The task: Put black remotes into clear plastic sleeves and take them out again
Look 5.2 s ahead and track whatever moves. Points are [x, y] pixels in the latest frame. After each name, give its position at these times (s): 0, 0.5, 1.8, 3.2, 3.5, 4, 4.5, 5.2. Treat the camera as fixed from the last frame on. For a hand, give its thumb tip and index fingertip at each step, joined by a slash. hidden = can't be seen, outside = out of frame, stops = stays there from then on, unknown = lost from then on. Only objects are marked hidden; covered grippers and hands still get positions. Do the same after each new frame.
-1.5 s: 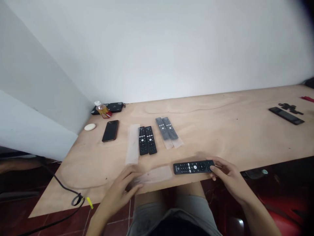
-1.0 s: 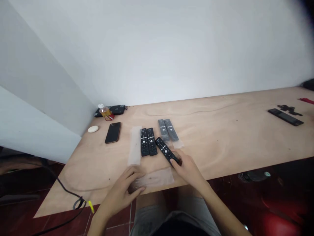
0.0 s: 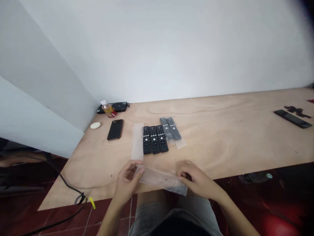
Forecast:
black remote control: [166, 129] [166, 129] [164, 170] [196, 161] [191, 154] [170, 137] stops
clear plastic sleeve: [162, 180] [132, 145] [136, 143] [136, 143] [136, 143] [136, 143] [136, 143] hidden
clear plastic sleeve: [168, 132] [168, 133] [172, 168] [164, 170] [161, 170] [170, 174] [168, 178] [140, 146]
left hand: [143, 168]/[141, 164] [137, 142]/[126, 130] [163, 174]/[166, 161] [156, 182]/[158, 169] [152, 181]/[155, 172] [161, 175]/[163, 166] [152, 171]/[147, 175] [137, 141]/[129, 132]
right hand: [181, 177]/[181, 180] [172, 147]/[166, 143] [189, 168]/[188, 167] [211, 159]/[210, 153] [203, 156]/[204, 154] [175, 143]/[175, 145] [181, 171]/[183, 172] [171, 166]/[170, 169]

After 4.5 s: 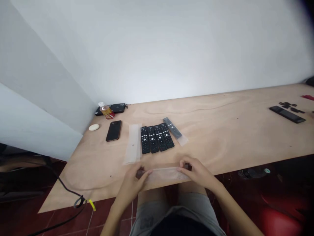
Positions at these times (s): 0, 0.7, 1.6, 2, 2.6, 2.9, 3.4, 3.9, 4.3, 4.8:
black remote control: [172, 128] [172, 128] [173, 131] [189, 152] [162, 167] [160, 167] [159, 166] [160, 167] [166, 166] [189, 136]
clear plastic sleeve: [164, 174] [136, 145] [135, 140] stops
clear plastic sleeve: [175, 132] [175, 132] [174, 134] [192, 154] [168, 166] [166, 165] stops
left hand: [150, 170]/[146, 174] [135, 141]/[127, 133] [143, 151]/[141, 140] [146, 160]/[146, 147] [160, 173]/[162, 162] [156, 173]/[157, 161] [155, 172]/[157, 160] [154, 172]/[157, 160] [157, 173]/[159, 162] [158, 174]/[162, 163]
right hand: [178, 169]/[181, 169] [169, 164]/[168, 167] [176, 149]/[173, 140] [200, 163]/[194, 156] [192, 161]/[188, 160] [181, 162]/[181, 165] [185, 159]/[184, 164] [175, 160]/[173, 162] [182, 162]/[181, 162] [193, 141]/[194, 138]

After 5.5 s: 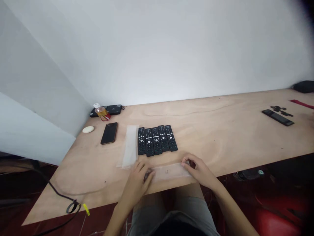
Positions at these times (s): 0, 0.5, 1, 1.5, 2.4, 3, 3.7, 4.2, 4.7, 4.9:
black remote control: [142, 141] [142, 141] [142, 141] [142, 141] [162, 172] [168, 166] [169, 167] [171, 167] stops
clear plastic sleeve: [168, 172] [155, 160] [130, 147] stops
left hand: [152, 172]/[153, 172] [150, 165]/[143, 155] [126, 145]/[126, 138] [127, 153]/[128, 152] [148, 172]/[149, 167] [151, 178]/[154, 172] [159, 175]/[160, 169] [158, 176]/[160, 164] [146, 178]/[148, 165] [157, 178]/[160, 166]
right hand: [183, 164]/[184, 167] [175, 167]/[176, 168] [169, 172]/[167, 174] [160, 171]/[156, 172] [180, 179]/[174, 168] [183, 171]/[177, 159] [182, 161]/[176, 160] [177, 172]/[174, 161] stops

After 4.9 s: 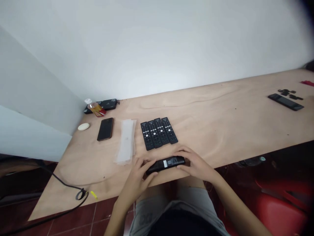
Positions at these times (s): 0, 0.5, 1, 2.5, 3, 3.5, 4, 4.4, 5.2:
black remote control: [165, 164] [166, 164] [170, 156] [171, 163] [162, 164] [168, 161] [145, 169] [139, 143] [138, 136]
black remote control: [147, 136] [147, 136] [147, 136] [147, 136] [147, 136] [147, 136] [147, 136] [146, 135] [165, 159]
clear plastic sleeve: [126, 141] [126, 141] [127, 141] [149, 167] [155, 165] [171, 161] [148, 176] [140, 149] [139, 140]
left hand: [155, 172]/[157, 160] [159, 171]/[163, 159] [121, 161]/[124, 158] [172, 168]/[174, 150] [167, 167]/[168, 149] [163, 167]/[166, 159] [150, 170]/[149, 163] [142, 146]/[144, 143] [152, 167]/[155, 159]
right hand: [178, 166]/[172, 155] [177, 166]/[170, 156] [177, 158]/[172, 150] [178, 167]/[169, 151] [184, 160]/[179, 148] [188, 168]/[187, 170] [167, 175]/[162, 174] [154, 155]/[145, 148] [182, 159]/[176, 148]

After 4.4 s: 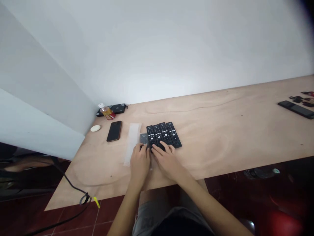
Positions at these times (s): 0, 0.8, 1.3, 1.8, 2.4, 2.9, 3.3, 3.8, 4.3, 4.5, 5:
black remote control: [145, 146] [144, 139] stops
black remote control: [152, 138] [169, 162] [167, 166] [168, 166] [170, 165] [171, 164] [172, 162] [183, 172] [184, 169] [183, 169] [179, 170]
clear plastic sleeve: [132, 143] [132, 143] [132, 143] [132, 143] [132, 143] [132, 143] [133, 144] [147, 153] [151, 154] [150, 155] [149, 166]
clear plastic sleeve: [146, 151] [144, 142] stops
left hand: [147, 148]/[149, 146] [156, 169]/[159, 162] [162, 169]/[162, 165] [162, 172]/[163, 162] [163, 171]/[166, 161] [127, 166]/[131, 160] [133, 165]/[135, 164] [160, 166]/[162, 163] [160, 172]/[168, 166] [161, 171]/[167, 162] [172, 176]/[173, 161]
right hand: [158, 158]/[150, 150] [186, 164]/[180, 152] [182, 160]/[176, 158] [180, 167]/[176, 158] [179, 169]/[175, 159] [180, 161]/[177, 165] [178, 168]/[174, 157] [191, 180]/[184, 168] [191, 176]/[183, 164] [190, 175]/[182, 165] [187, 177]/[178, 165]

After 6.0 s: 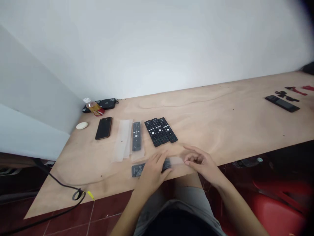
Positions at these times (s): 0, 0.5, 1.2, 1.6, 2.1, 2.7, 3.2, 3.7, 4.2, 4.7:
black remote control: [151, 168] [153, 167] [156, 167] [152, 161] [144, 134] stops
black remote control: [153, 133] [153, 133] [153, 133] [153, 133] [153, 133] [159, 149] [165, 160] [158, 160] stops
clear plastic sleeve: [158, 166] [160, 166] [157, 168] [153, 164] [144, 138] stops
left hand: [171, 168]/[171, 150] [172, 169]/[173, 151] [140, 150]/[142, 145] [140, 151]/[143, 146] [139, 151]/[143, 147] [140, 152]/[142, 149] [151, 166]/[151, 154] [148, 166]/[148, 156] [153, 163]/[151, 162] [151, 164]/[154, 155]
right hand: [187, 160]/[185, 146] [190, 154]/[188, 147] [176, 183]/[159, 177] [165, 183]/[149, 169] [145, 145]/[140, 138] [163, 164]/[160, 160] [180, 163]/[173, 149] [174, 160]/[168, 152] [171, 158]/[166, 153] [171, 168]/[166, 155]

